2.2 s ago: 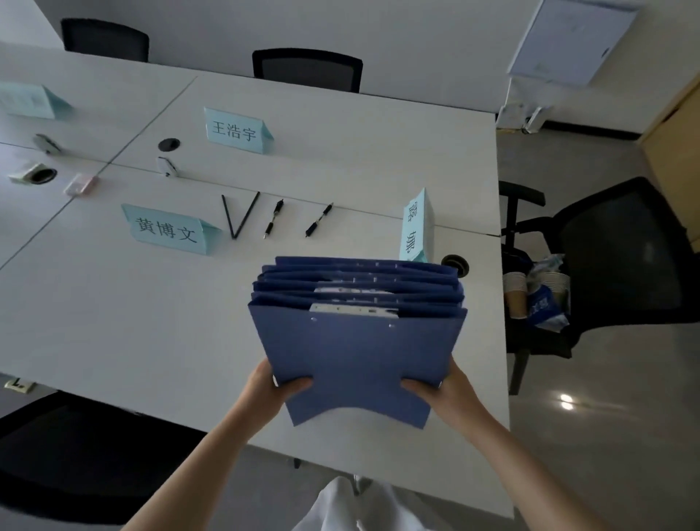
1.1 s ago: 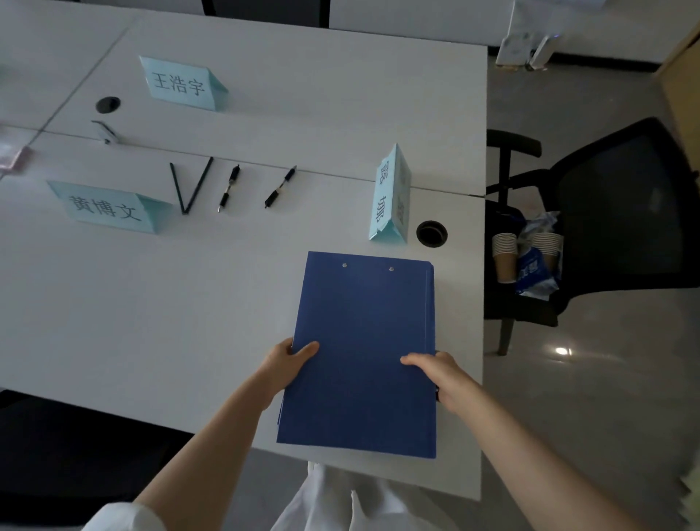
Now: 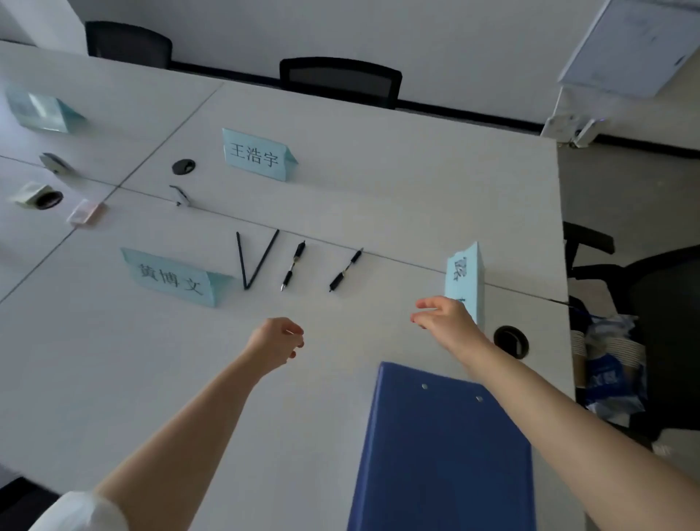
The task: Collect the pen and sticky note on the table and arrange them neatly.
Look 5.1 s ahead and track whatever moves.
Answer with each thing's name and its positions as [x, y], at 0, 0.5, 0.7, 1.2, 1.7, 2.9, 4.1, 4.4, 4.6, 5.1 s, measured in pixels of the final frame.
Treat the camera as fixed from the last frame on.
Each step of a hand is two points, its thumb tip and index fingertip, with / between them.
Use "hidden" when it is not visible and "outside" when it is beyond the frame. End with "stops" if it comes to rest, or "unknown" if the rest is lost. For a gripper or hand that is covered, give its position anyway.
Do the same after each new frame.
black pen: [293, 265] [293, 265] [302, 256] [232, 224] [249, 244] outside outside outside outside outside
black pen: [346, 270] [346, 270] [346, 271] [278, 232] [277, 245] outside outside outside outside outside
dark green pencil: [242, 261] [242, 261] [242, 261] [242, 261] [245, 236] outside outside outside outside outside
dark green pencil: [262, 258] [262, 258] [262, 258] [262, 258] [273, 267] outside outside outside outside outside
left hand: [296, 340]/[302, 338] [286, 260]/[284, 255] [291, 260]/[291, 257] [232, 237]/[224, 237] [241, 253]/[244, 253] outside outside outside outside outside
right hand: [415, 319]/[414, 305] [347, 262]/[349, 272] [340, 262]/[352, 273] [272, 239]/[277, 244] [276, 255]/[284, 255] outside outside outside outside outside

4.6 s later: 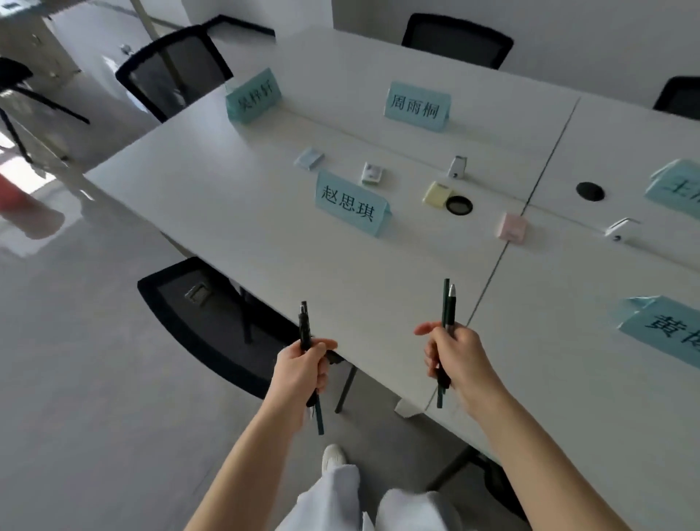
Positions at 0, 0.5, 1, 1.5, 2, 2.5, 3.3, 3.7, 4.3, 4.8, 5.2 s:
black pen: [307, 353] [381, 204] [440, 163] [448, 171] [363, 120] [316, 133] [313, 120] [329, 139] [326, 307] [514, 509] outside
black pen: [448, 328] [479, 239] [529, 211] [524, 212] [427, 159] [382, 156] [394, 143] [411, 156] [434, 360] outside outside
dark green pencil: [313, 367] [375, 216] [440, 156] [447, 163] [361, 113] [314, 127] [311, 114] [323, 157] [310, 339] outside outside
dark green pencil: [443, 342] [473, 248] [529, 205] [526, 206] [431, 154] [386, 152] [400, 144] [419, 175] [430, 392] outside outside
yellow sticky note pad: [437, 195] [437, 195] [437, 195] [445, 192] [362, 142] [318, 149] [315, 138] [340, 157] [346, 320] [516, 505] outside
pink sticky note pad: [512, 227] [512, 227] [512, 227] [509, 222] [417, 169] [374, 163] [386, 146] [401, 158] [413, 364] outside outside
light blue sticky note pad: [308, 159] [308, 159] [308, 159] [308, 159] [308, 159] [310, 155] [313, 147] [345, 168] [347, 339] outside outside
pale green sticky note pad: [372, 174] [372, 174] [372, 174] [372, 174] [372, 174] [372, 174] [381, 157] [392, 171] [400, 368] outside outside
left hand: [319, 352]/[335, 349] [390, 233]/[395, 232] [442, 187]/[427, 184] [452, 197]/[430, 186] [367, 147]/[349, 138] [319, 154]/[304, 148] [319, 145]/[299, 139] [348, 166]/[337, 168] [357, 335]/[343, 324] [528, 529]/[500, 486] outside
right hand: [436, 333]/[416, 338] [460, 246]/[458, 248] [505, 217]/[523, 226] [497, 223]/[529, 229] [408, 166]/[429, 174] [368, 161]/[390, 167] [378, 154]/[400, 156] [389, 166]/[409, 171] [392, 368]/[418, 376] outside outside

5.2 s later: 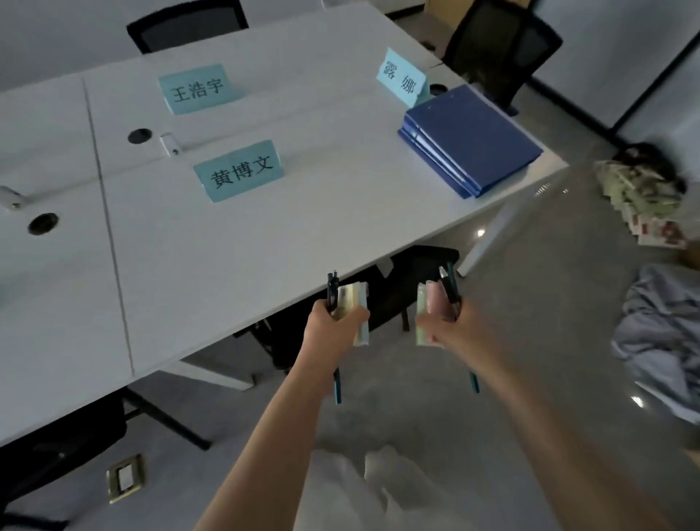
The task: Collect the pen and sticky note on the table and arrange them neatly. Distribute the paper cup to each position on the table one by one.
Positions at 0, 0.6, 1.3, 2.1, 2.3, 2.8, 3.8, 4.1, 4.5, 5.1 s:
black pen: [331, 298] [378, 225] [381, 198] [376, 194] [372, 186] [415, 177] [450, 176] [450, 176] hidden hidden
black pen: [450, 290] [473, 208] [429, 162] [419, 163] [427, 159] [438, 157] hidden hidden hidden hidden
dark green pencil: [336, 337] [377, 257] [377, 205] [371, 201] [366, 193] [416, 186] [445, 190] [445, 190] hidden hidden
dark green pencil: [463, 326] [487, 231] [440, 170] [433, 172] [439, 170] [442, 157] hidden hidden hidden hidden
yellow sticky note pad: [349, 301] [393, 223] [396, 193] stops
pink sticky note pad: [436, 303] [464, 222] [426, 175] [414, 176] stops
light blue sticky note pad: [362, 315] [402, 235] [405, 198] [402, 189] stops
pale green sticky note pad: [423, 315] [456, 228] [425, 178] [412, 176] [411, 177] hidden hidden hidden hidden hidden
left hand: [362, 304]/[343, 302] [407, 224]/[387, 227] [408, 190]/[388, 203] [400, 181]/[380, 200] [389, 179]/[380, 191] [418, 162]/[421, 162] [460, 119]/[459, 114] [527, 103]/[526, 100] [541, 87]/[538, 84] [484, 80]/[475, 82]
right hand: [413, 317]/[436, 307] [452, 231]/[462, 227] [426, 176]/[432, 178] [414, 169]/[422, 174] [431, 164]/[429, 170] [435, 149]/[431, 159] [502, 110]/[495, 113] [571, 91]/[565, 91] [577, 64]/[574, 63] [491, 66]/[485, 70]

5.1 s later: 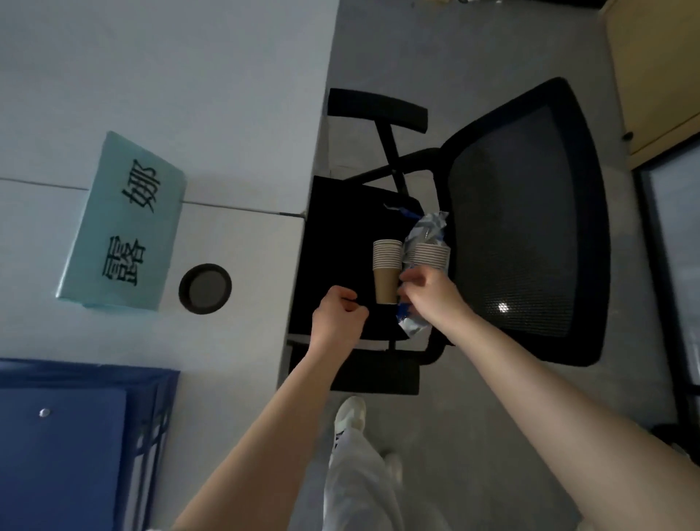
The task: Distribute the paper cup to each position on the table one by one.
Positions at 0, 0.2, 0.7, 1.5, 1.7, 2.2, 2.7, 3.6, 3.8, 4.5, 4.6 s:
stack of brown paper cups: [387, 269] [387, 269] [385, 270] [381, 244] [383, 246] [351, 370] [216, 438] [167, 468] [177, 505] outside outside
brown paper cup: hidden hidden hidden hidden hidden [342, 295] [279, 250] [235, 226] stops
left hand: [362, 306]/[354, 290] [376, 290]/[357, 275] [391, 286]/[363, 276] [402, 289]/[355, 211] [423, 293]/[351, 200] [376, 461]/[332, 321] [289, 518]/[105, 430] [243, 494]/outside outside outside unknown
right hand: [404, 282]/[399, 275] [401, 246]/[398, 247] [394, 241]/[394, 247] [405, 205]/[395, 208] [417, 195]/[399, 198] [391, 344]/[382, 337] [306, 268]/[300, 266] [219, 274]/[190, 245] [100, 456]/[62, 436] outside outside

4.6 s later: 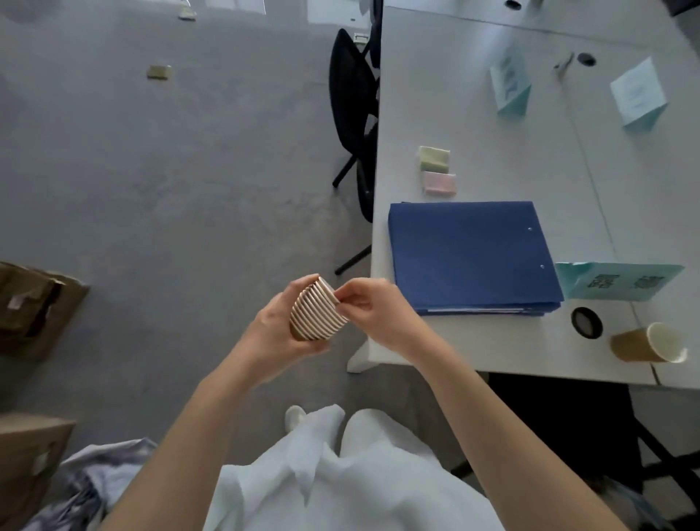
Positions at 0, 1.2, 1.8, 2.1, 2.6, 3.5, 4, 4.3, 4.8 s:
stack of brown paper cups: [317, 311] [242, 87] [284, 19] outside outside outside outside outside outside
brown paper cup: hidden [266, 83] [346, 45] [410, 68] [430, 76] [424, 78] [424, 78] hidden hidden
left hand: [327, 345]/[319, 277] [243, 113]/[250, 65] [284, 36]/outside [328, 16]/outside outside outside outside outside outside
right hand: [338, 306]/[331, 299] [258, 71]/[264, 66] [350, 26]/[356, 27] [413, 52]/[416, 55] [422, 63]/[421, 64] outside outside outside outside

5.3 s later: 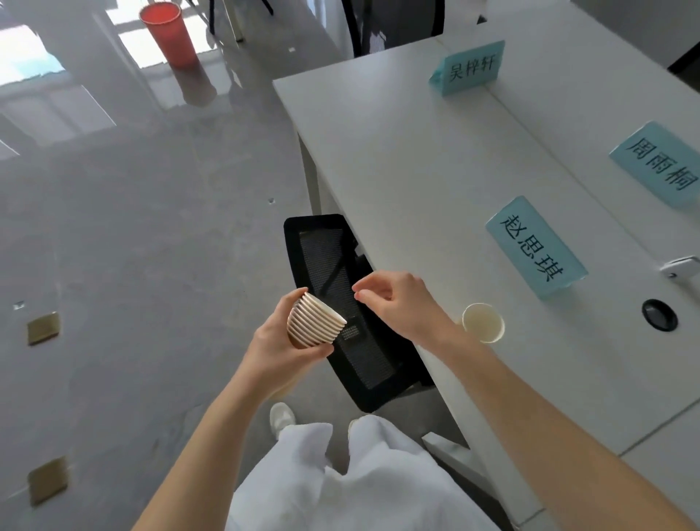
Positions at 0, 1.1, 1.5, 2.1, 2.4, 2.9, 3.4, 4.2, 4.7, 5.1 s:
stack of brown paper cups: [313, 323] [159, 137] [172, 51] outside outside outside outside outside outside outside
brown paper cup: hidden [186, 131] [199, 43] outside outside [392, 14] [414, 42] [414, 40] [414, 40] hidden
left hand: [330, 348]/[311, 290] [164, 156]/[163, 123] [178, 68]/[174, 37] outside outside outside outside outside outside outside
right hand: [360, 292]/[351, 289] [177, 118]/[180, 120] [201, 22]/[199, 22] outside outside outside [400, 22]/[404, 26] outside outside outside

